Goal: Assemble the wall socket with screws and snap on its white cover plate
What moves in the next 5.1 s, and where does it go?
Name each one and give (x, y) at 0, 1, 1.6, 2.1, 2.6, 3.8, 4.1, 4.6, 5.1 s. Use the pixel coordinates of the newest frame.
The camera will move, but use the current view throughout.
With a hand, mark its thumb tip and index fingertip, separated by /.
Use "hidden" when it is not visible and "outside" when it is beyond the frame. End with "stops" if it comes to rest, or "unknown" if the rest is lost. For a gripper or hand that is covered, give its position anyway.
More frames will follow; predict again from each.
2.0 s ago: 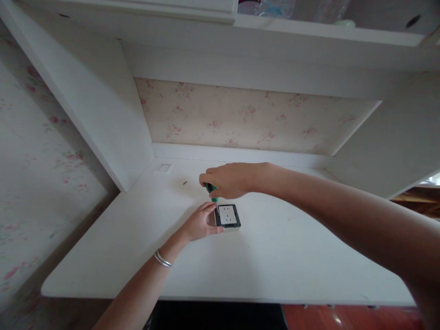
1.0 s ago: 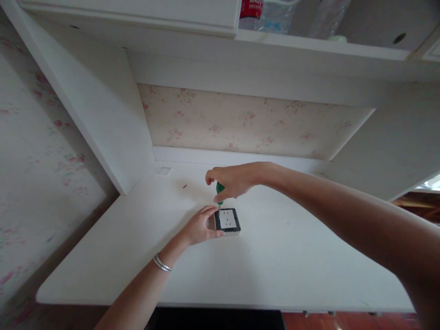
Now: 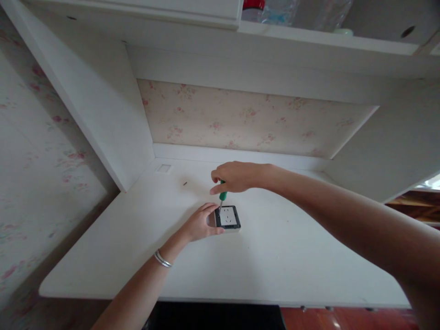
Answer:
right hand: (213, 192)/(218, 184) (218, 194)/(214, 181) (216, 192)/(215, 181) (221, 193)/(221, 181) (220, 192)/(225, 182) (220, 190)/(228, 180) (226, 193)/(220, 182) (228, 194)/(223, 183) (220, 195)/(224, 182)

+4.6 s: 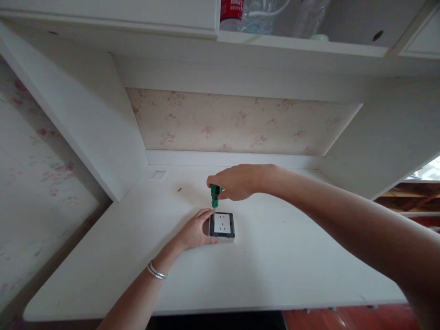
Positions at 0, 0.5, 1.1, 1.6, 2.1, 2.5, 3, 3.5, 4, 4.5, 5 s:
green-handled screwdriver: (215, 201) (214, 202) (215, 202) (213, 203) (211, 202) (215, 201) (215, 202) (215, 202) (225, 186) (253, 200) (255, 204)
left hand: (218, 243)/(216, 211) (218, 243)/(216, 211) (219, 243)/(216, 211) (219, 241)/(215, 211) (219, 239)/(215, 211) (219, 239)/(215, 210) (219, 239)/(215, 211) (219, 239)/(215, 211) (216, 244)/(213, 208) (180, 194)/(179, 193) (185, 188)/(184, 190)
right hand: (218, 199)/(213, 188) (210, 200)/(214, 187) (210, 199)/(216, 186) (202, 196)/(220, 187) (203, 200)/(212, 185) (218, 200)/(215, 187) (211, 200)/(217, 185) (209, 199)/(220, 186) (229, 178)/(232, 176) (269, 198)/(265, 200) (269, 202)/(266, 204)

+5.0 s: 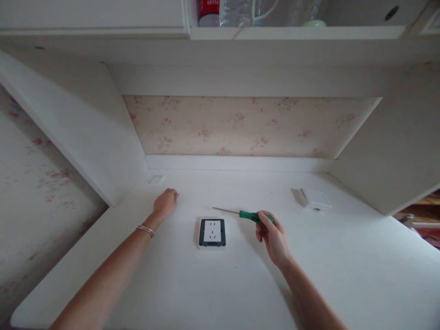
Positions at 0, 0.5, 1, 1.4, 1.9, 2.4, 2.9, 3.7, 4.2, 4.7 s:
green-handled screwdriver: (245, 214) (241, 219) (236, 220) (237, 222) (236, 223) (234, 224) (221, 228) (214, 222) (227, 223) (232, 221)
small metal screw: (177, 194) (195, 210) (195, 220) (200, 221) (199, 224) (198, 224) (197, 221) (200, 224) (212, 227) (208, 229)
left hand: (177, 194)/(177, 196) (193, 210)/(196, 210) (195, 216)/(200, 217) (203, 223)/(204, 220) (202, 226)/(203, 225) (199, 226)/(203, 225) (196, 224)/(199, 224) (205, 226)/(208, 224) (218, 230)/(218, 225) (209, 241)/(205, 214)
right hand: (261, 214)/(258, 216) (256, 216)/(254, 218) (252, 217)/(250, 219) (253, 217)/(251, 218) (252, 218)/(250, 220) (250, 222)/(249, 220) (232, 238)/(232, 228) (223, 223)/(226, 215) (236, 223)/(240, 217) (239, 220)/(245, 214)

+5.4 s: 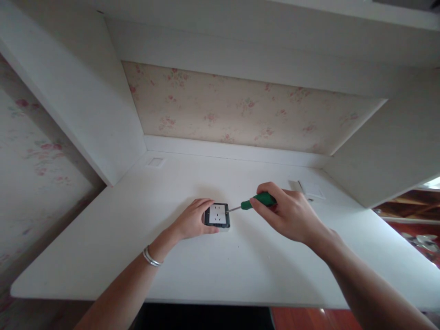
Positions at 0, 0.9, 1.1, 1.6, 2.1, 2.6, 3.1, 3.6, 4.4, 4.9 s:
green-handled screwdriver: (247, 204) (247, 202) (245, 203) (244, 203) (241, 204) (239, 200) (239, 198) (232, 199) (228, 193) (224, 193)
right hand: (255, 202)/(258, 197) (254, 197)/(257, 193) (253, 197)/(256, 193) (252, 197)/(254, 193) (248, 198)/(249, 195) (244, 191)/(246, 188) (240, 185)/(248, 184) (238, 195)/(237, 191) (222, 189)/(225, 177) (223, 192)/(222, 179)

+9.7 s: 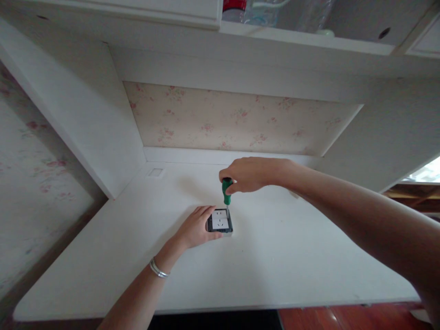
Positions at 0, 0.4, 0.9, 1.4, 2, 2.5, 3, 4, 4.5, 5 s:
right hand: (224, 195)/(224, 183) (228, 190)/(233, 184) (227, 197)/(226, 184) (229, 197)/(227, 187) (227, 194)/(233, 183) (239, 191)/(239, 184) (227, 195)/(239, 184) (226, 199)/(230, 184) (229, 199)/(236, 187) (234, 199)/(228, 186)

